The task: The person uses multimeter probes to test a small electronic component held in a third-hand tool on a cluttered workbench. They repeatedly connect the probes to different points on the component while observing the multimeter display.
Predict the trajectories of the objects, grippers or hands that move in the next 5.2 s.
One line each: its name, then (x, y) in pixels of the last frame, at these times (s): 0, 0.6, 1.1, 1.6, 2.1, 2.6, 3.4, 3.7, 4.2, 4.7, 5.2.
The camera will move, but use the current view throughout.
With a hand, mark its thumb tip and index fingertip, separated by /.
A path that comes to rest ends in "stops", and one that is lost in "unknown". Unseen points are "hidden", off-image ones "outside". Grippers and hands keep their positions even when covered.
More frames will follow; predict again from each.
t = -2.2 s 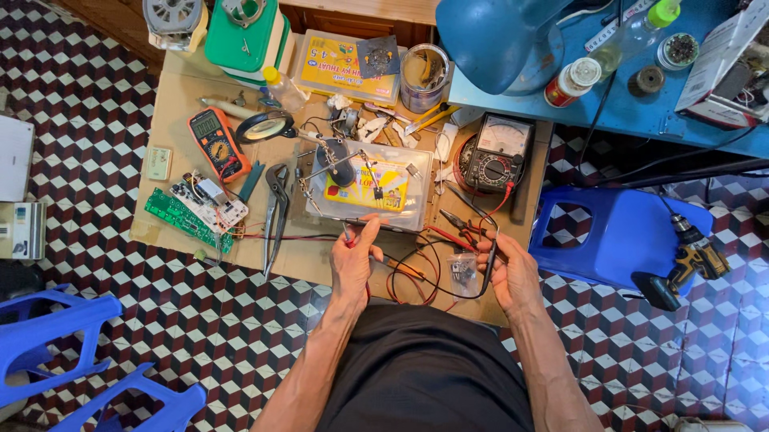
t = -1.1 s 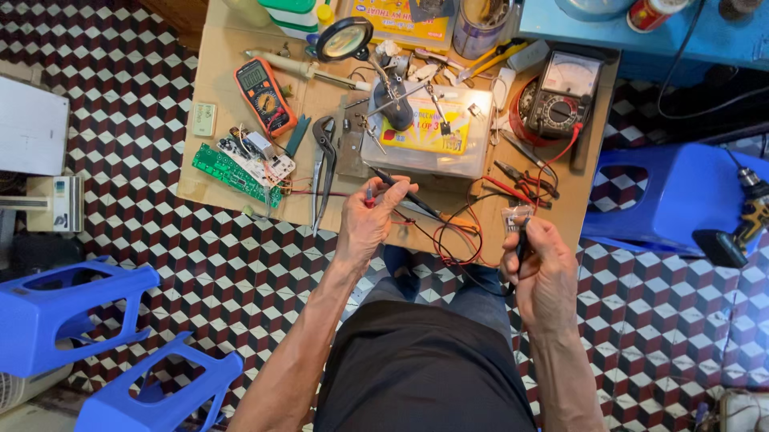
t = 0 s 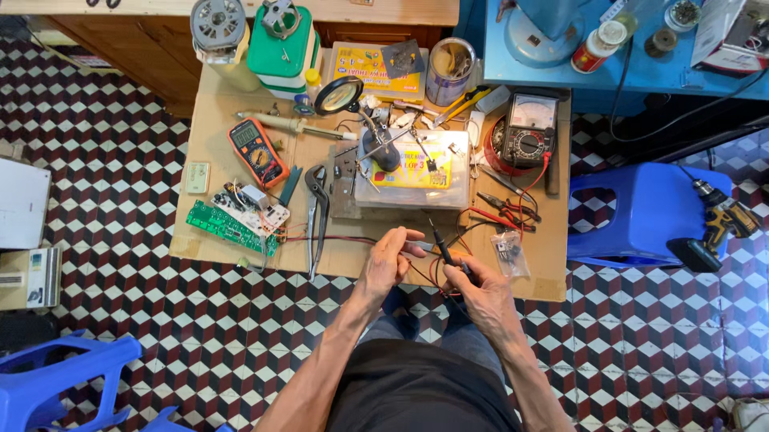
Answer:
black multimeter probe: (442, 247) (440, 257) (419, 270) (440, 291) (452, 302) (448, 311) (440, 269) (432, 265) (448, 254) (498, 240) (495, 211)
red probe of the analog multimeter: (490, 217) (490, 217) (490, 217) (490, 217) (490, 217) (490, 217) (488, 209) (472, 223) (466, 221) (480, 197) (511, 185)
black test lead connector: hidden hidden (503, 262) (484, 261) (481, 260) (483, 260) (522, 218) (507, 226) (496, 220) (495, 204) (519, 218)
left hand: (400, 230)/(420, 237) (415, 237)/(422, 233) (391, 248)/(398, 245) (413, 265)/(419, 265) (426, 275)/(433, 274) (424, 283)/(431, 284) (420, 243)/(429, 240) (412, 240)/(421, 238) (419, 223)/(429, 219) (472, 205)/(478, 200) (471, 184)/(469, 180)
right hand: (450, 269)/(444, 259) (446, 275)/(437, 270) (519, 237)/(508, 234) (503, 226)/(498, 225) (504, 226)/(497, 224) (507, 231)/(501, 228) (520, 203)/(514, 194) (501, 216)/(496, 207) (494, 211)/(484, 204) (514, 183)/(498, 179) (542, 181)/(521, 185)

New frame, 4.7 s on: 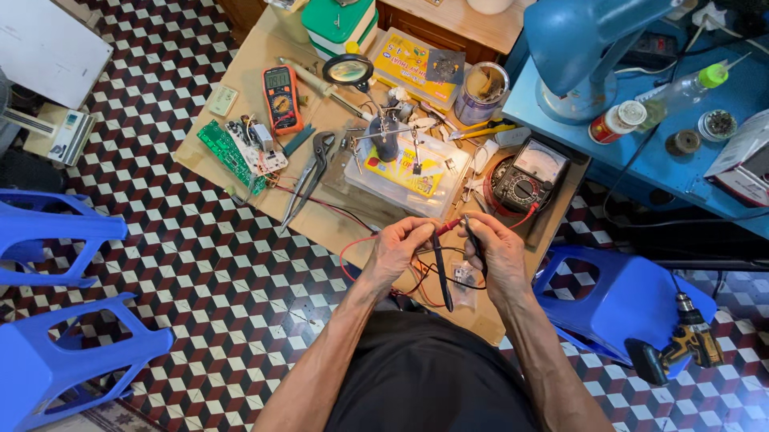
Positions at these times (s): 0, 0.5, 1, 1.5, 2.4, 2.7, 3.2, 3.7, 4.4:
black multimeter probe: (441, 270) (453, 244) (456, 241) (522, 267) (516, 270) (512, 282) (451, 259) (470, 231) (550, 241)
red probe of the analog multimeter: (447, 227) (484, 228) (517, 230) (548, 231) (529, 223) (510, 235) (444, 215) (368, 242) (324, 226)
red probe of the digital multimeter: hidden hidden hidden (279, 280) (263, 150) (264, 122) (317, 116) stops
black test lead connector: (475, 244) (495, 267) (483, 271) (473, 274) stops
left hand: (429, 228)/(438, 228) (439, 210)/(443, 207) (441, 214)/(453, 206) (274, 223)/(277, 230) (261, 128)/(266, 140) (251, 84)/(258, 87) (415, 197)/(425, 197) (379, 202)/(382, 189) (322, 188)/(325, 178)
right hand: (475, 224)/(465, 216) (508, 235)/(491, 232) (447, 256)/(452, 223) (521, 245)/(519, 246) (513, 243)/(510, 244) (507, 253)/(504, 251) (441, 229)/(432, 233) (455, 226)/(450, 227) (565, 216)/(562, 197)

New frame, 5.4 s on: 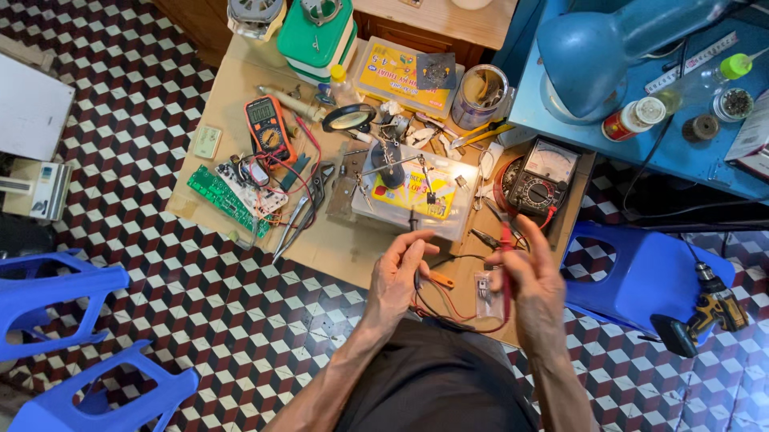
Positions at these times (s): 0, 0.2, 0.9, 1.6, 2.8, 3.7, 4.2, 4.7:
black multimeter probe: (416, 250) (412, 254) (377, 228) (382, 209) (384, 211) (385, 213) stops
red probe of the analog multimeter: (506, 258) (563, 271) (506, 227) (475, 242) (465, 232) (464, 234) (458, 235) (451, 238)
left hand: (420, 243)/(433, 234) (393, 247)/(417, 232) (363, 209)/(402, 212) (406, 211)/(407, 205) stops
right hand: (511, 255)/(520, 221) (582, 256)/(572, 230) (483, 224)/(481, 213) (454, 222)/(449, 213) (446, 218)/(443, 214) (444, 221)/(441, 215) (437, 221)/(435, 217) (429, 223)/(432, 216)

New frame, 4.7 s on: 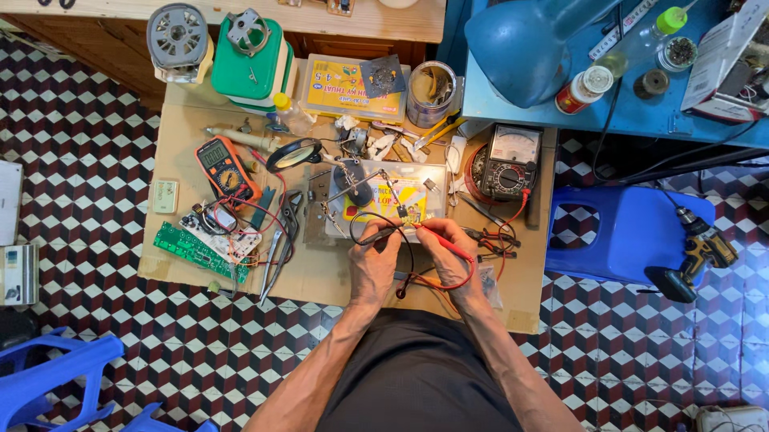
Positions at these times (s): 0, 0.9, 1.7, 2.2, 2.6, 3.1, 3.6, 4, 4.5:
black multimeter probe: (380, 235) (371, 232) (382, 259) (374, 247) (374, 249) (356, 265) (365, 245) (368, 240) (368, 240)
red probe of the analog multimeter: (447, 244) (448, 241) (463, 246) (474, 237) (447, 287) (517, 264) (489, 262) (500, 261) (498, 258)
left hand: (398, 232)/(395, 225) (391, 230)/(390, 223) (394, 249)/(397, 234) (395, 244)/(396, 235) (400, 252)/(401, 234) (388, 245)/(387, 228) (397, 235)/(398, 226) (396, 229)/(400, 223) (395, 229)/(401, 223)
right hand: (422, 234)/(423, 225) (428, 232)/(429, 222) (440, 235)/(440, 225) (454, 229)/(448, 221) (430, 288)/(417, 276) (503, 255)/(493, 242) (471, 249)/(462, 240) (483, 248)/(472, 238) (481, 247)/(470, 239)

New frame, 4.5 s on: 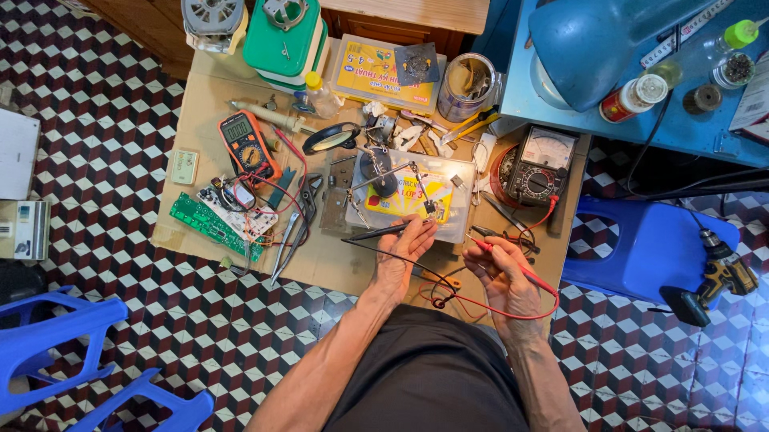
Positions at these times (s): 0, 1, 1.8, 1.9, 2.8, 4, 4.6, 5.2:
red probe of the analog multimeter: (517, 264) (515, 264) (515, 262) (514, 260) (514, 261) (481, 239) (475, 239) (472, 239)
right hand: (501, 251)/(489, 241) (499, 250)/(486, 240) (499, 247)/(486, 238) (498, 246)/(486, 236) (499, 247)/(486, 238) (457, 229)/(455, 222) (451, 227)/(450, 219) (449, 227)/(448, 220)

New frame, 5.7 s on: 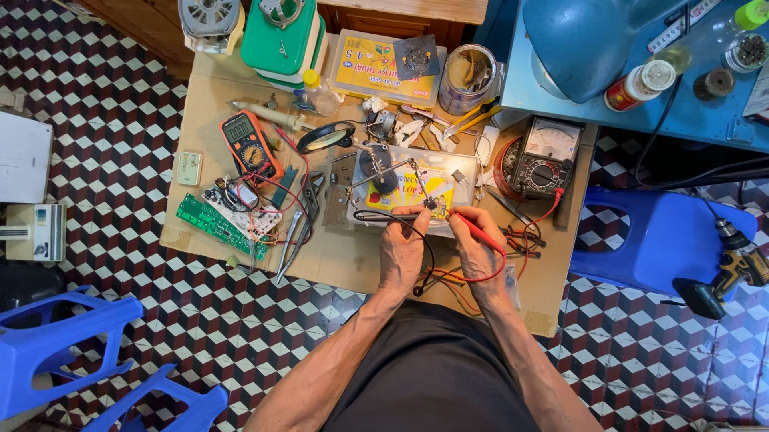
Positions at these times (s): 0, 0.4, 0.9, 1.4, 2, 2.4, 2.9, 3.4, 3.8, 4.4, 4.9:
red probe of the analog multimeter: (479, 233) (471, 233) (471, 235) (470, 237) (466, 237) (464, 239) (461, 240) (462, 241) (468, 242) (460, 293) (461, 274)
left hand: (424, 213)/(423, 213) (425, 212)/(423, 213) (426, 213)/(423, 214) (425, 213)/(421, 213) (426, 213)/(423, 213) (426, 212)/(423, 211) (426, 215)/(424, 213) (426, 214)/(423, 212) (424, 215)/(420, 212) (449, 275)/(457, 252) (456, 282)/(459, 255)
right hand: (455, 219)/(455, 214) (445, 222)/(447, 213) (446, 224)/(448, 215) (446, 226)/(448, 216) (444, 227)/(446, 217) (443, 228)/(446, 218) (442, 232)/(444, 220) (442, 232)/(444, 220) (448, 232)/(454, 217) (438, 287)/(445, 252) (469, 284)/(455, 257)

